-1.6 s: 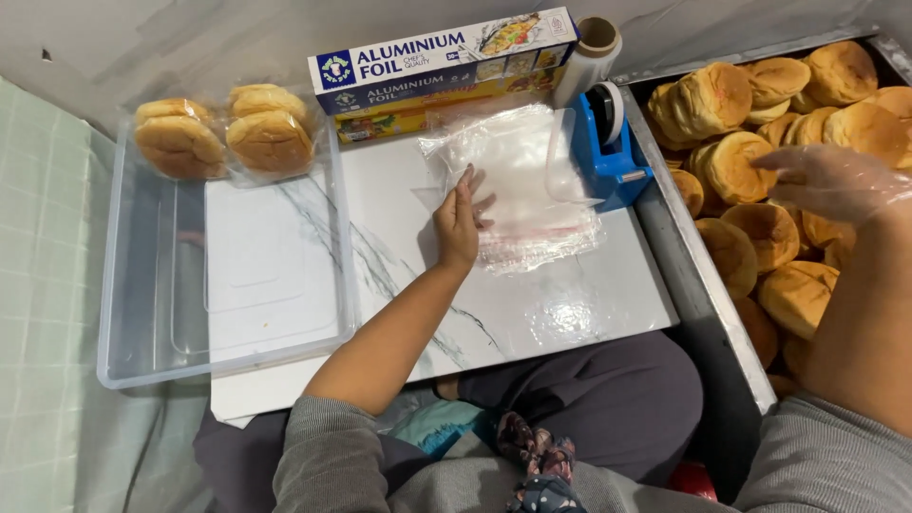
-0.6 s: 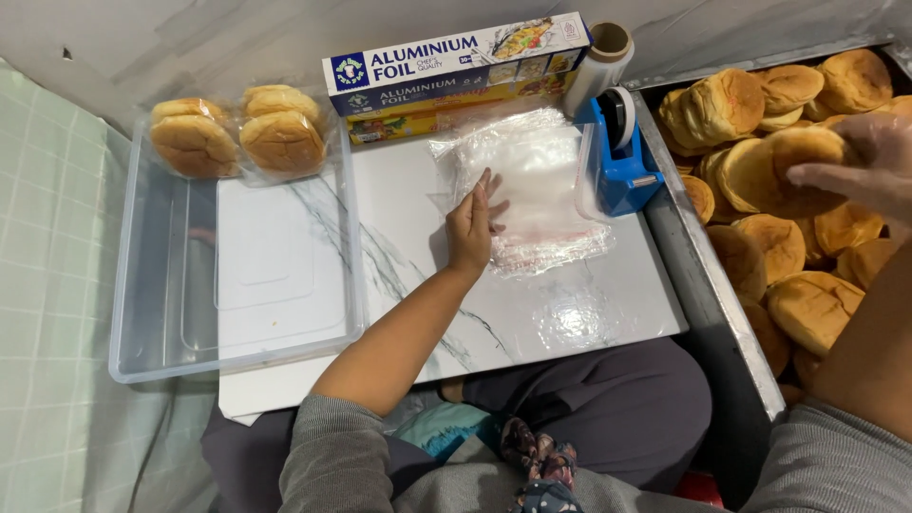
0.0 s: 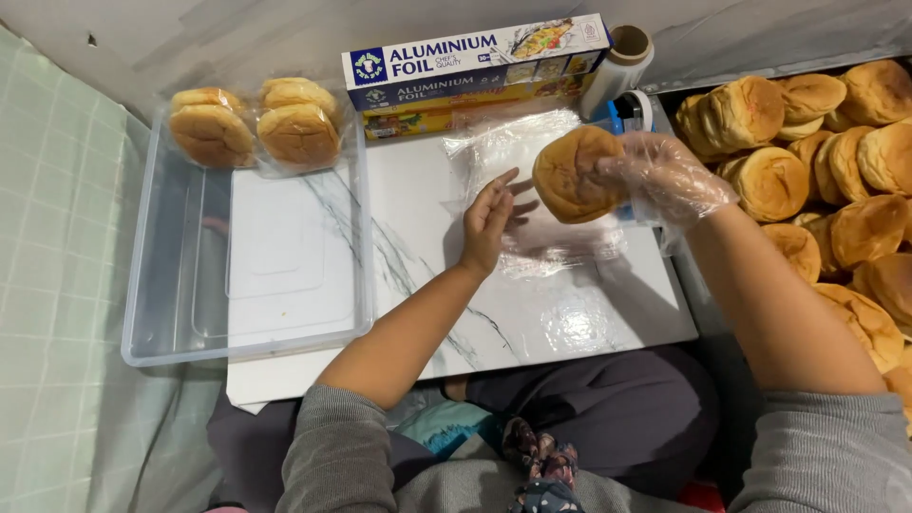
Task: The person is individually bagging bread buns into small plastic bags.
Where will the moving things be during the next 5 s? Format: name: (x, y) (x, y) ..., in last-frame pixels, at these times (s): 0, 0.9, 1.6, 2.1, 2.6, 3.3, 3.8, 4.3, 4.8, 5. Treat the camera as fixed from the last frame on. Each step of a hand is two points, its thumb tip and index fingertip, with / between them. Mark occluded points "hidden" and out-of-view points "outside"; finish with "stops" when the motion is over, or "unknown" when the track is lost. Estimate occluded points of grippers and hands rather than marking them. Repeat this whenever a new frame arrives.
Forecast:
golden bun with dark creased top: (579, 174) (545, 189) (514, 186) (503, 172) (512, 175) (553, 215) (529, 212) (535, 190) (524, 174) (525, 169)
small clear plastic bag: (544, 200) (555, 196) (537, 191) (523, 167) (536, 150) (552, 193) (538, 197) (537, 185) (529, 168) (530, 164)
left hand: (508, 191)/(515, 166) (542, 224)/(530, 195) (531, 206)/(508, 183) (511, 195)/(497, 173) (527, 203)/(512, 174) (530, 199)/(530, 170) (515, 169)/(520, 170) (512, 163)/(506, 163) (498, 164)/(504, 150) (501, 163)/(503, 148)
right hand: (599, 164)/(602, 158) (571, 192)/(576, 170) (605, 160)/(593, 160) (598, 166)/(612, 169) (552, 214)/(545, 176) (567, 203)/(563, 174) (574, 180)/(575, 173) (588, 150)/(581, 148) (582, 148)/(578, 145) (581, 146)/(579, 141)

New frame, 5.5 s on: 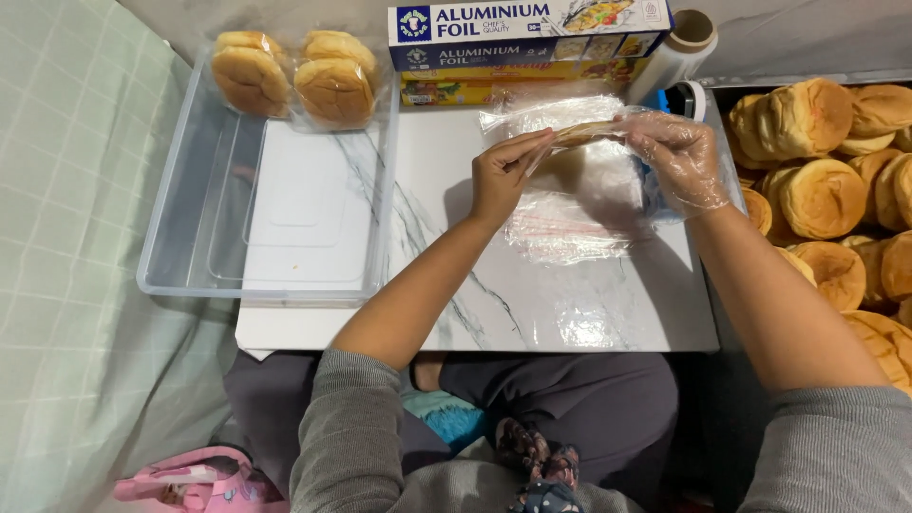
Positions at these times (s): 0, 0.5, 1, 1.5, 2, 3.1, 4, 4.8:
golden bun with dark creased top: (573, 151) (558, 165) (556, 174) (556, 175) (557, 180) (586, 149) (502, 167) (492, 153)
small clear plastic bag: (579, 148) (562, 172) (558, 177) (557, 178) (558, 181) (582, 146) (497, 159) (488, 144)
left hand: (544, 146)/(551, 135) (536, 168)/(534, 178) (522, 176)/(523, 178) (508, 175)/(506, 157) (507, 185)/(508, 158) (536, 181)/(493, 122) (489, 157)/(495, 145) (474, 140)/(483, 127)
right hand: (625, 140)/(625, 136) (602, 194)/(604, 189) (602, 181)/(608, 202) (603, 185)/(605, 207) (609, 189)/(627, 180) (597, 160)/(602, 148) (578, 201)/(577, 200) (578, 191)/(576, 199)

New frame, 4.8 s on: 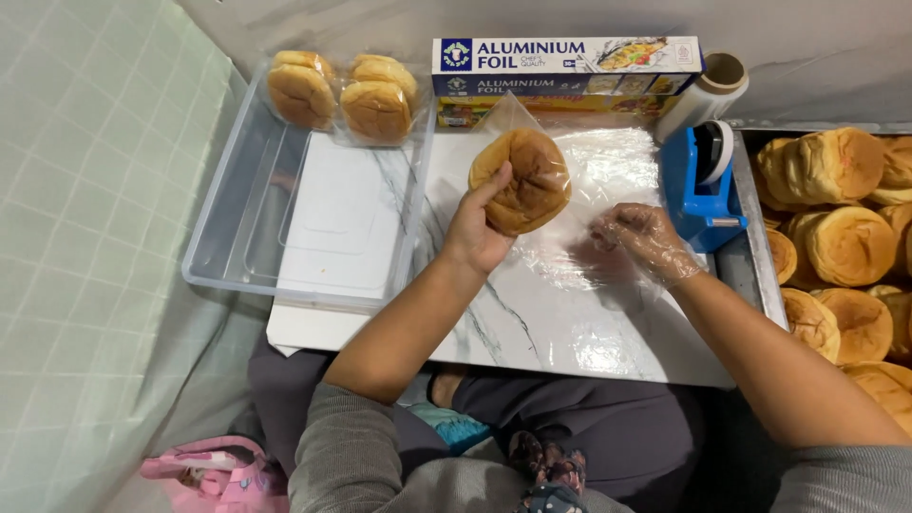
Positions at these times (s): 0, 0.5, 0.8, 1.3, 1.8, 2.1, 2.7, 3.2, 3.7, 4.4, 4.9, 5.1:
golden bun with dark creased top: (520, 181) (283, 84) (290, 116) (306, 109) (298, 107) (301, 108) (309, 110) (310, 107) (322, 115) stops
small clear plastic bag: (517, 172) (294, 83) (299, 118) (309, 113) (299, 111) (303, 112) (310, 113) (311, 112) (319, 118) stops
left hand: (504, 167)/(513, 155) (278, 115)/(283, 68) (272, 130)/(279, 108) (288, 116)/(272, 60) (298, 123)/(264, 78) (299, 123)/(276, 69) (308, 124)/(282, 58) (307, 122)/(295, 63) (403, 148)/(392, 154) (454, 201)/(443, 200) (610, 300)/(622, 298) (653, 265)/(667, 231)
right hand: (601, 223)/(598, 231) (596, 237)/(594, 230) (594, 239)/(592, 233) (590, 235)/(589, 232) (597, 239)/(592, 229) (593, 238)/(590, 228) (601, 237)/(597, 228) (601, 237)/(598, 230) (615, 241)/(608, 231) outside (813, 336)/(817, 306) (823, 333)/(808, 299)

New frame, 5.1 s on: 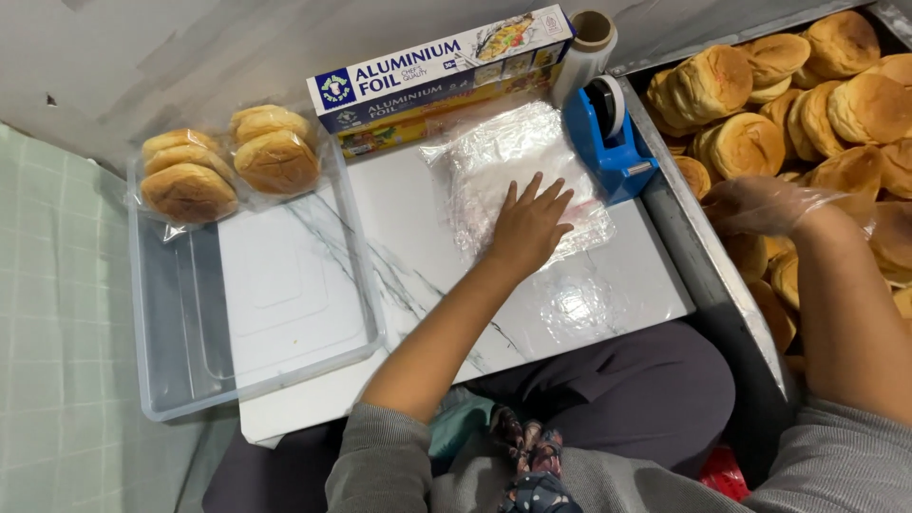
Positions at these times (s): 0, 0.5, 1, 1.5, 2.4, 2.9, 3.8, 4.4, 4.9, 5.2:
small clear plastic bag: (523, 174) (523, 174) (537, 198) (547, 204) (552, 200) (554, 205) (555, 217) (580, 231) (604, 192) (612, 192)
left hand: (569, 227)/(570, 192) (556, 226)/(560, 208) (543, 219)/(552, 213) (541, 211)/(539, 198) (526, 200)/(545, 192) (517, 208)/(550, 205) (527, 216)/(554, 199) (553, 224)/(578, 209) (575, 253)/(616, 246) (577, 274)/(633, 271)
right hand: (727, 234)/(705, 208) (717, 227)/(729, 213) (570, 227)/(562, 206) (583, 202)/(580, 194) (593, 185)/(587, 178) (596, 188)/(584, 189) (557, 238)/(540, 214) (560, 246)/(553, 236) (626, 178)/(607, 130) (641, 154)/(607, 115)

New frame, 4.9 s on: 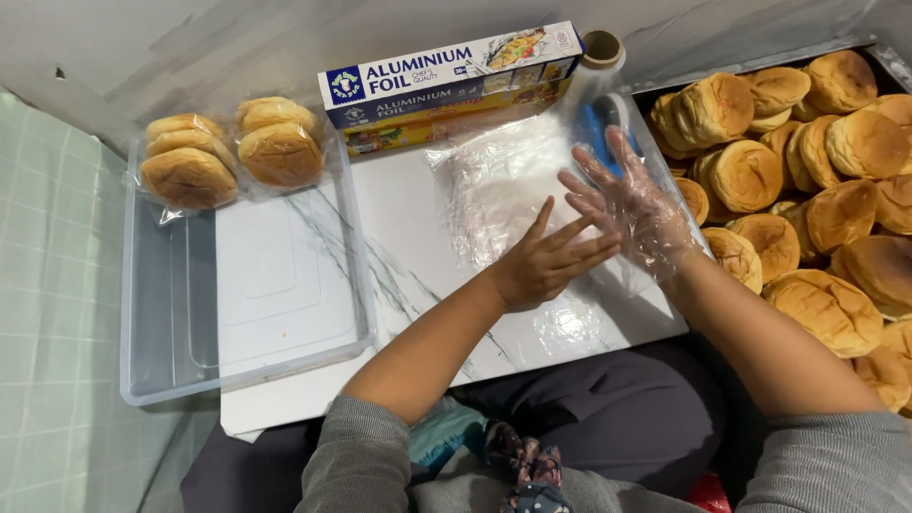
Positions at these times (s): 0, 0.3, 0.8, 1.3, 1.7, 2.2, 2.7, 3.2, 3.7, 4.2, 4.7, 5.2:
small clear plastic bag: (613, 192) (620, 192) (561, 229) (555, 249) (553, 236) (531, 223) (553, 228) (572, 221) (573, 232) (542, 210) (553, 206) (553, 212)
left hand: (578, 253)/(621, 248) (579, 275)/(636, 274) (501, 237)/(494, 144) (528, 268)/(521, 160) (525, 217)/(528, 168) (469, 174)/(487, 155) (539, 213)/(544, 159) (532, 184)/(528, 149) (536, 193)/(554, 179) (500, 168)/(513, 156) stops
right hand: (635, 179)/(618, 130) (652, 156)/(620, 115) (548, 260)/(518, 216) (541, 279)/(514, 232) (537, 261)/(520, 221) (554, 232)/(536, 204) (569, 221)/(568, 148) (607, 187)/(560, 159) (600, 183)/(550, 172) outside outside outside

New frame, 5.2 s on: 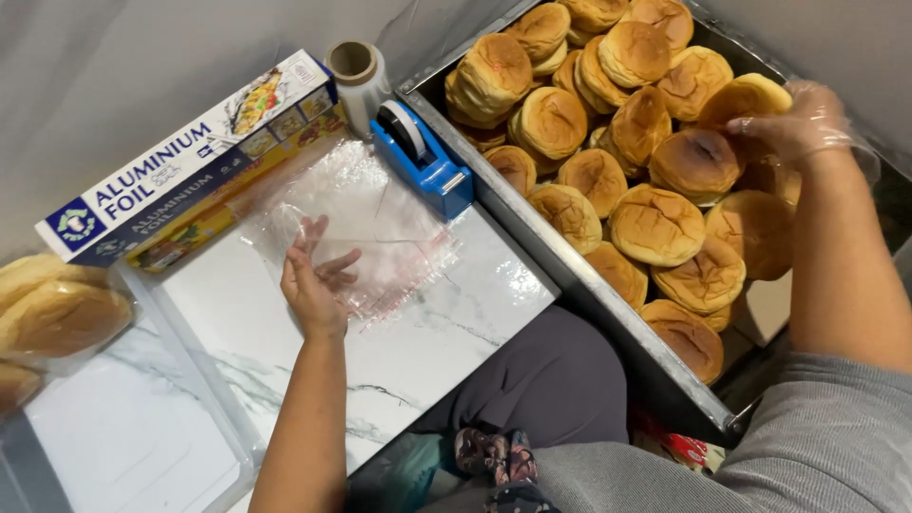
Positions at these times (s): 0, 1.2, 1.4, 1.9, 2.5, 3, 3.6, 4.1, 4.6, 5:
round golden bun: (745, 110) (362, 228) (336, 247) (333, 255) (328, 267) (295, 248) (310, 252) (348, 291) (318, 303) (315, 296)
small clear plastic bag: (370, 259) (347, 264) (361, 261) (361, 258) (372, 247) (327, 223) (331, 202) (358, 251) (340, 264) (335, 258)
left hand: (283, 252)/(304, 220) (317, 256)/(284, 224) (342, 262)/(311, 225) (365, 278)/(327, 231) (370, 287)/(330, 242) (329, 257)/(300, 246) (323, 261)/(322, 240) (331, 269)/(321, 233) (310, 259)/(307, 248) (277, 255)/(290, 253)
right hand: (737, 131)/(761, 105) (391, 205)/(393, 188) (365, 230)/(365, 202) (365, 261)/(360, 225) (379, 259)/(373, 240) (396, 176)/(373, 195) (356, 257)/(352, 230) (372, 264)/(369, 236) (371, 231)/(375, 227) (374, 217)/(376, 216)

